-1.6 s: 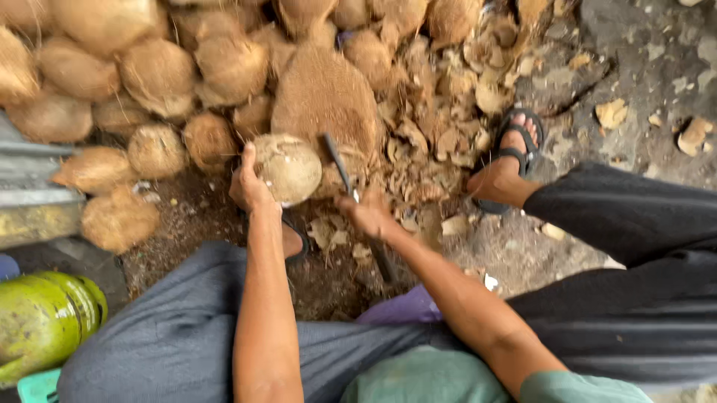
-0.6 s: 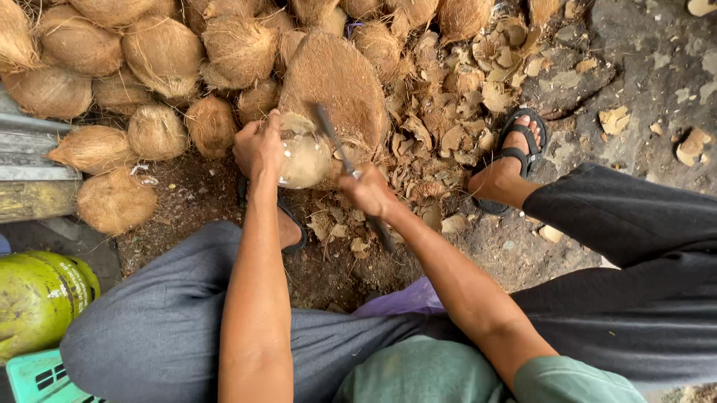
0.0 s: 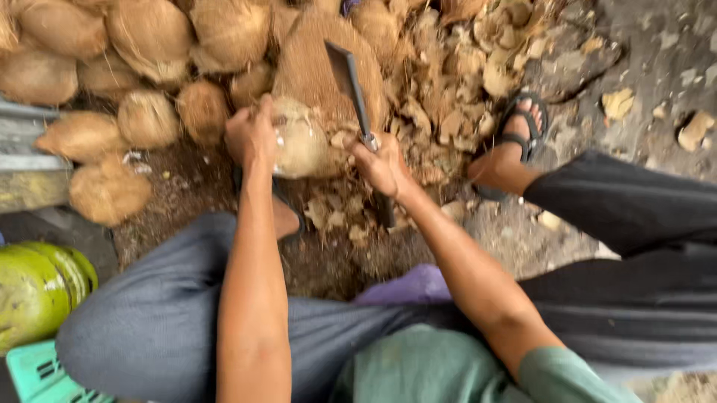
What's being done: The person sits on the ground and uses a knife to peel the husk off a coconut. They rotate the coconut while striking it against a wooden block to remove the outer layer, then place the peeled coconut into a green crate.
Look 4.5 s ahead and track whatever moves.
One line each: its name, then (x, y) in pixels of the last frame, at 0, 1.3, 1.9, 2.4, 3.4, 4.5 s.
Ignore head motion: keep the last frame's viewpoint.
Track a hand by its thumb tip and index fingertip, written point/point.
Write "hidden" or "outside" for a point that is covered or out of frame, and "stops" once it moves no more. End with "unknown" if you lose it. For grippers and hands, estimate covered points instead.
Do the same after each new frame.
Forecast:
pale partly shelled coconut: (295, 139) (285, 157) (292, 162) (269, 169) (305, 111) (320, 132)
long knife with dark handle: (369, 140) (364, 163) (354, 181) (347, 193) (383, 164) (397, 144)
left hand: (265, 99)/(267, 113) (260, 121)/(259, 135) (313, 153)/(234, 144) (258, 150)/(230, 162) (306, 98)/(269, 76) (317, 106)/(290, 96)
right hand: (342, 146)/(355, 167) (332, 162)/(342, 173) (334, 180)/(342, 191) (327, 195)/(333, 202) (359, 165)/(370, 168) (377, 140)/(384, 162)

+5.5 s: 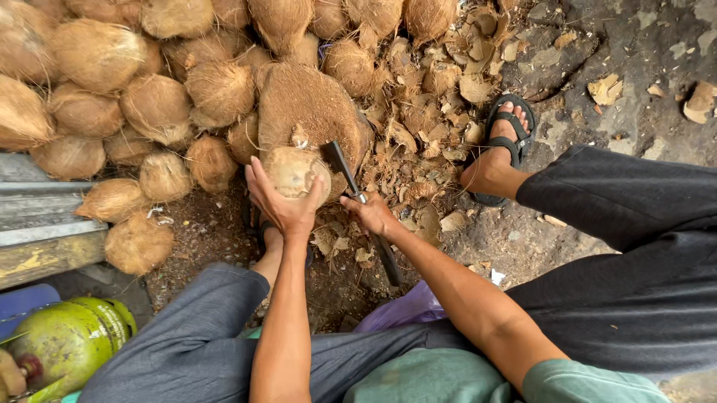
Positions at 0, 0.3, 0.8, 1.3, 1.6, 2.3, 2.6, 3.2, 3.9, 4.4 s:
pale partly shelled coconut: (295, 179) (282, 180) (283, 169) (274, 170) (272, 168) (285, 181) (286, 178) (279, 178) (280, 171) (283, 169)
long knife with dark handle: (361, 198) (361, 181) (350, 178) (343, 172) (343, 167) (349, 189) (344, 196) (353, 192) (333, 180) (327, 174)
left hand: (319, 178)/(251, 157) (286, 159)/(250, 151) (265, 143)/(252, 151) (250, 142)/(248, 150) (246, 143)/(250, 149) (268, 159)/(241, 190) (275, 157)/(244, 181) (267, 160)/(248, 173) (255, 140)/(248, 149) (255, 141)/(246, 151)
right hand: (342, 197)/(353, 214) (344, 183)/(352, 197) (329, 177)/(334, 192) (324, 176)/(331, 190) (322, 167)/(329, 184) (335, 196)/(337, 195) (329, 199)/(335, 207) (342, 201)/(344, 199) (317, 186)/(331, 200) (310, 180)/(319, 194)

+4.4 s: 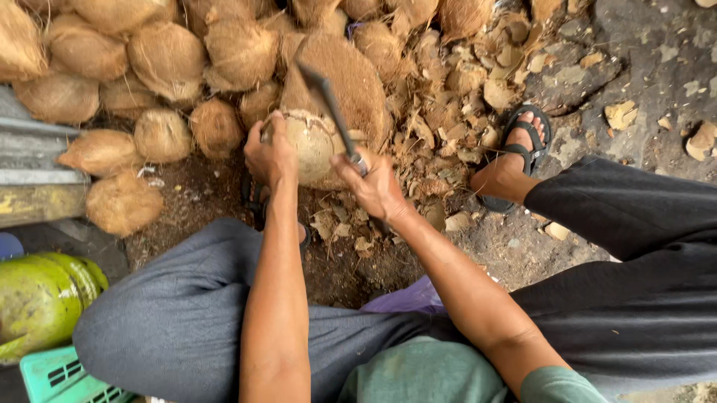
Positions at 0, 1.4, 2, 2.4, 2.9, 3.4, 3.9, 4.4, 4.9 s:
pale partly shelled coconut: (299, 147) (299, 152) (298, 158) (291, 156) (280, 156) (303, 161) (307, 158) (294, 164) (298, 158)
long knife with dark handle: (355, 159) (358, 174) (364, 178) (357, 188) (352, 190) (365, 184) (377, 179) (360, 184) (374, 159)
left hand: (277, 113)/(262, 122) (282, 124)/(263, 125) (278, 132)/(262, 137) (267, 128)/(253, 134) (275, 136)/(235, 138) (292, 133)/(269, 138) (298, 137)/(272, 137) (280, 132)/(272, 143) (280, 128)/(270, 138)
right hand: (338, 162)/(343, 178) (349, 186)/(353, 194) (338, 174)/(350, 197) (343, 194)/(351, 207) (334, 196)/(343, 208) (349, 190)/(354, 202) (363, 186)/(368, 198) (343, 185)/(354, 199) (353, 162)/(359, 180)

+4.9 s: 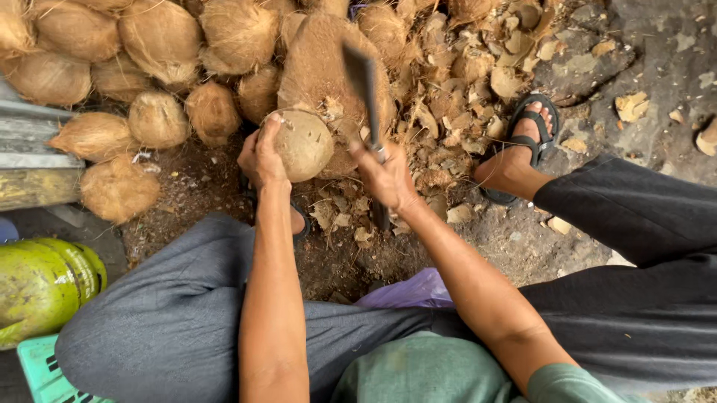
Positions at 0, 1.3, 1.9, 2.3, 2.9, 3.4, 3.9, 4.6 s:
pale partly shelled coconut: (298, 144) (285, 150) (296, 149) (298, 145) (302, 146) (299, 150) (281, 146) (298, 139)
long knife with dark handle: (376, 147) (378, 158) (420, 124) (372, 160) (380, 150) (360, 178) (349, 182) (361, 158)
left hand: (278, 113)/(268, 123) (258, 129)/(258, 131) (265, 119)/(273, 126) (276, 112)/(280, 120) (281, 113)/(282, 121) (281, 116)/(281, 124) (295, 137)/(241, 129) (288, 111)/(259, 111)
right hand: (354, 149)/(360, 168) (357, 156)/(365, 180) (392, 115)/(399, 143) (352, 163)/(360, 182) (354, 154)/(362, 172) (348, 185)/(355, 199) (328, 182)/(338, 197) (347, 161)/(346, 171)

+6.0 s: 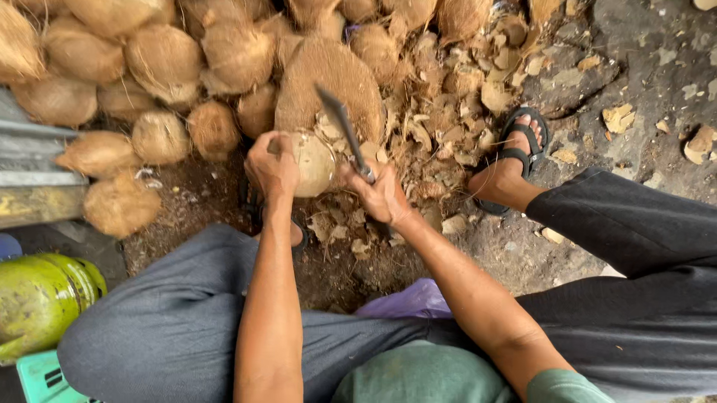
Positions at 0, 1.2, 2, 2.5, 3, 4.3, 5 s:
pale partly shelled coconut: (303, 165) (300, 166) (296, 169) (295, 167) (285, 163) (280, 171) (282, 171)
long knife with dark handle: (365, 170) (363, 176) (362, 184) (363, 176) (362, 172) (341, 178) (353, 180)
left hand: (285, 136)/(287, 135) (280, 133)/(278, 135) (300, 144)/(263, 123) (281, 143)/(269, 135) (267, 140)/(256, 135) (259, 149)/(249, 147) (271, 151)/(245, 147)
right hand: (345, 172)/(351, 188) (343, 178)/(351, 194) (346, 185)/(353, 195) (347, 181)/(349, 193) (342, 179)/(354, 194) (327, 184)/(335, 196) (330, 186)/(340, 201)

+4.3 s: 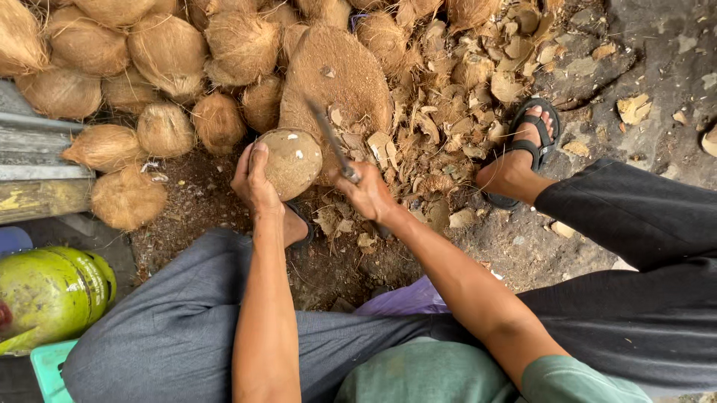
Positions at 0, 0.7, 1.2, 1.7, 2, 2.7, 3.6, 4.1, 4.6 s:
pale partly shelled coconut: (287, 163) (289, 163) (271, 148) (295, 138) (295, 144) (297, 133) (301, 140) (310, 141) (323, 145)
long knife with dark handle: (348, 171) (361, 173) (425, 129) (406, 142) (383, 163) (353, 167) (356, 163) (364, 164) (390, 157)
left hand: (265, 141)/(255, 139) (277, 144)/(251, 139) (273, 130)/(227, 125) (326, 142)/(272, 86) (260, 106)/(260, 107) (260, 101)/(267, 113) (280, 103)/(281, 105) (295, 108)/(275, 106) (319, 105)/(303, 115)
right hand: (334, 177)/(342, 189) (337, 179)/(348, 194) (407, 122)/(409, 130) (384, 143)/(393, 156) (360, 164)/(369, 168) (343, 170)/(350, 174) (343, 168)/(355, 183) (349, 169)/(358, 184) (366, 156)/(374, 176)

